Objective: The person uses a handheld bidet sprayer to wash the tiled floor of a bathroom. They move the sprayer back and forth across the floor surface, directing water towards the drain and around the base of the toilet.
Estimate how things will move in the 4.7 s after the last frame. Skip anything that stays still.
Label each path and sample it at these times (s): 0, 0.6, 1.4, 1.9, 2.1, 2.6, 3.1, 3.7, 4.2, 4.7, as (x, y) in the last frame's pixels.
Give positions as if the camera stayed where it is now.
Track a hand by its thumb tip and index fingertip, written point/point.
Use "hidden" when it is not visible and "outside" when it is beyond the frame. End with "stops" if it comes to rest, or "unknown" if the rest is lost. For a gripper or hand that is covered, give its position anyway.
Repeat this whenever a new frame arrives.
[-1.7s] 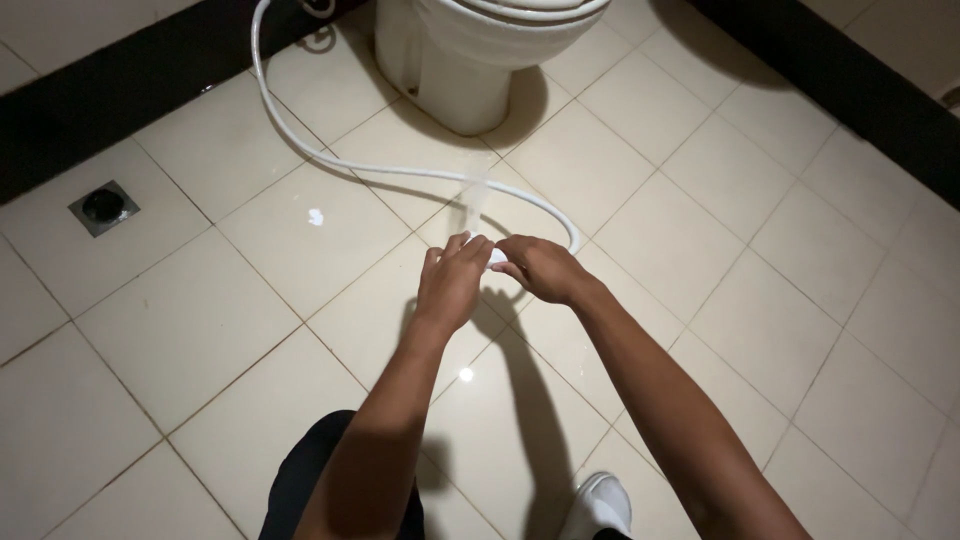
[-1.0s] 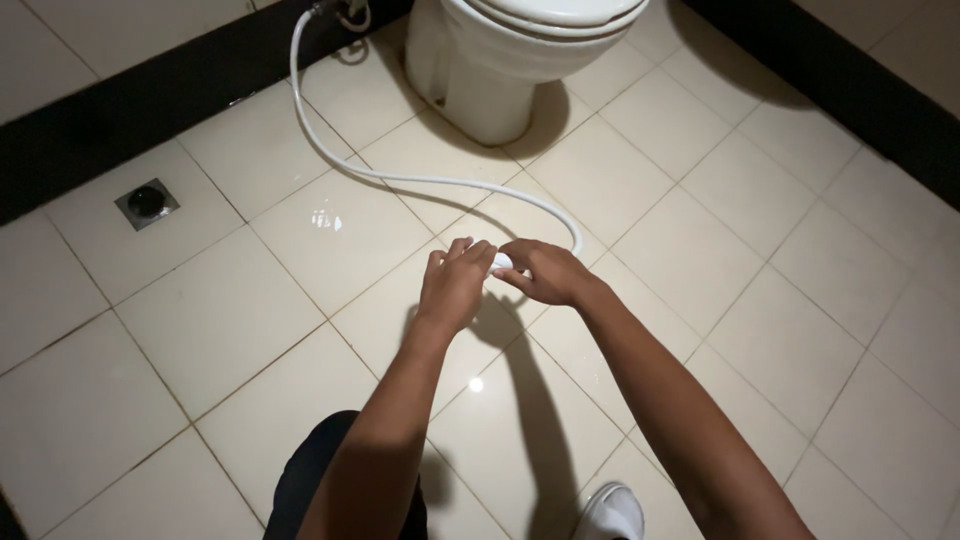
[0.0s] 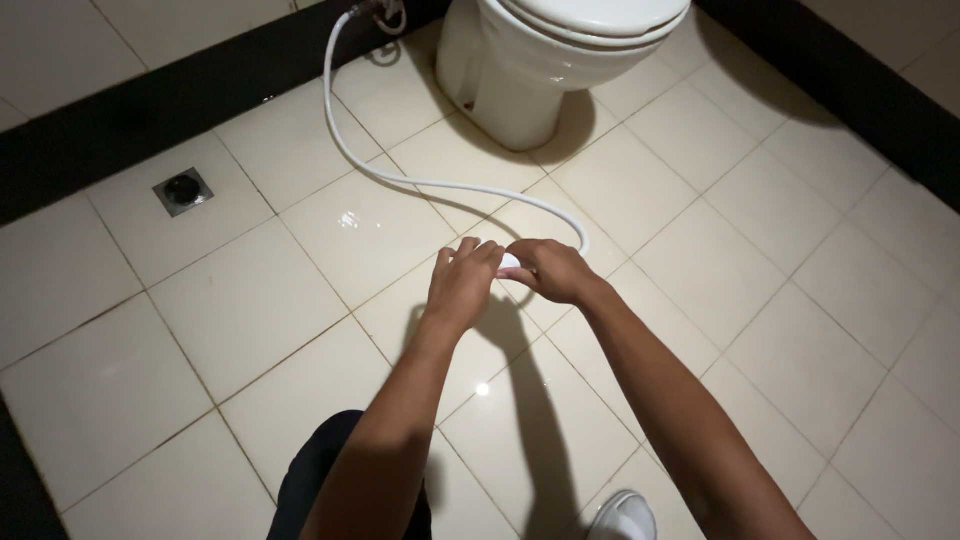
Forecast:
white handheld bidet sprayer: (509, 262) (502, 266) (502, 258) (513, 239) (509, 233) (515, 221) (516, 218) (512, 219) (484, 222) (423, 240)
left hand: (481, 273)/(497, 260) (483, 280)/(490, 252) (475, 272)/(468, 239) (491, 288)/(490, 236) (487, 282)/(487, 231) (490, 272)/(497, 209) (491, 264)/(498, 205) (490, 259)/(492, 205) (467, 254)/(462, 206) (410, 255)/(402, 228)
right hand: (496, 276)/(511, 264) (499, 282)/(508, 268) (501, 275)/(514, 258) (512, 255)/(527, 243) (508, 247)/(524, 235) (506, 236)/(530, 241) (508, 235)/(528, 242) (504, 236)/(525, 235) (477, 240)/(500, 238) (421, 261)/(439, 244)

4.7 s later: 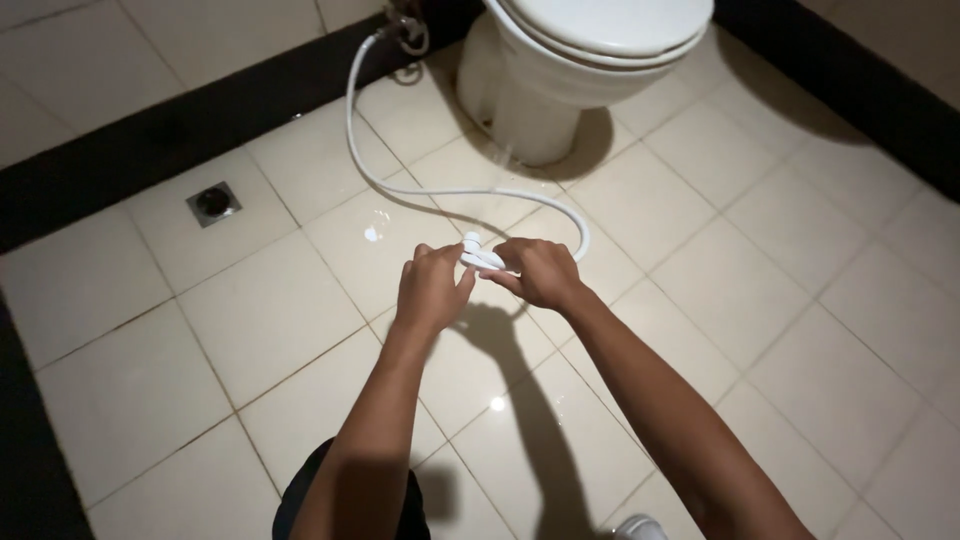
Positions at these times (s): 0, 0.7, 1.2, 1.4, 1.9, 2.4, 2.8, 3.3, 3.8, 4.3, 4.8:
white handheld bidet sprayer: (483, 258) (433, 282) (408, 287) (414, 283) (455, 263) (504, 260) (542, 270) (486, 290) (399, 354) outside outside
left hand: (470, 272)/(463, 246) (419, 297)/(422, 269) (390, 307)/(394, 277) (395, 302)/(401, 272) (442, 279)/(446, 248) (490, 279)/(498, 244) (527, 283)/(536, 251) (480, 284)/(460, 288) (404, 352)/(397, 367) outside outside
right hand: (481, 278)/(497, 262) (432, 304)/(442, 281) (408, 309)/(418, 287) (410, 307)/(421, 282) (453, 284)/(461, 258) (502, 283)/(510, 258) (537, 291)/(549, 267) (482, 312)/(493, 288) (405, 381)/(403, 350) outside outside

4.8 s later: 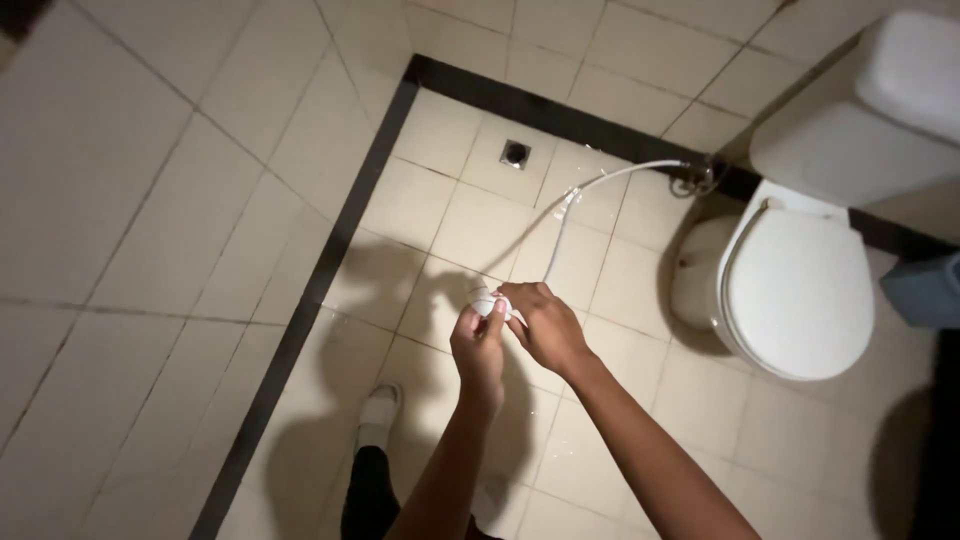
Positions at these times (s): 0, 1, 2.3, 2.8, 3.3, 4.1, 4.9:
white handheld bidet sprayer: (490, 306) (579, 247) outside outside outside outside outside
left hand: (498, 304)/(500, 296) (599, 251)/(574, 230) outside/(957, 70) outside outside outside outside
right hand: (506, 318)/(499, 291) (640, 249)/(588, 220) outside outside outside outside outside

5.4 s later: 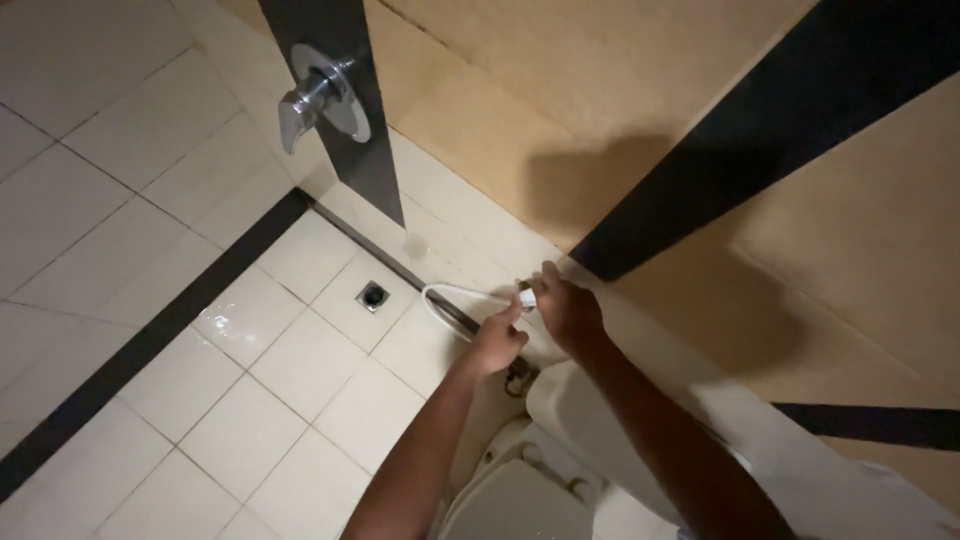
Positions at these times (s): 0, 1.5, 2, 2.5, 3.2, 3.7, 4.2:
white handheld bidet sprayer: (528, 297) (534, 280) (533, 276) (537, 285) (542, 286) stops
left hand: (523, 335)/(516, 290) (535, 299)/(527, 283) (521, 281)/(515, 256) (509, 296)/(539, 266) (515, 304)/(539, 267) (520, 318)/(542, 267) (517, 307)/(542, 264)
right hand: (541, 294)/(539, 285) (553, 320)/(548, 278) (551, 320)/(545, 275) (546, 328)/(547, 276) (531, 327)/(541, 278) stops

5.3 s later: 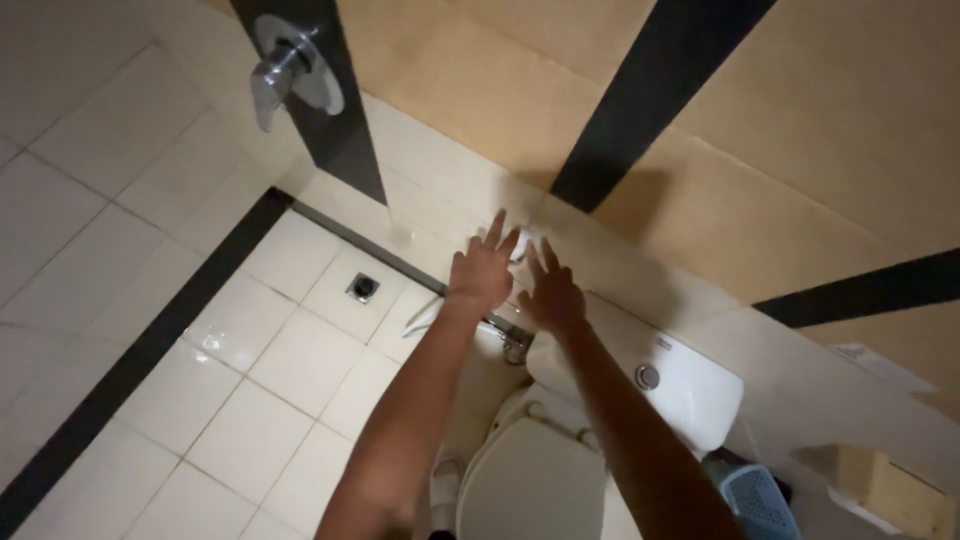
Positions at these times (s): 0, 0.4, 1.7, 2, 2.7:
left hand: (499, 282)/(515, 232) (441, 317)/(433, 268) outside outside outside
right hand: (522, 298)/(532, 243) (493, 321)/(505, 261) outside/(239, 489) outside outside

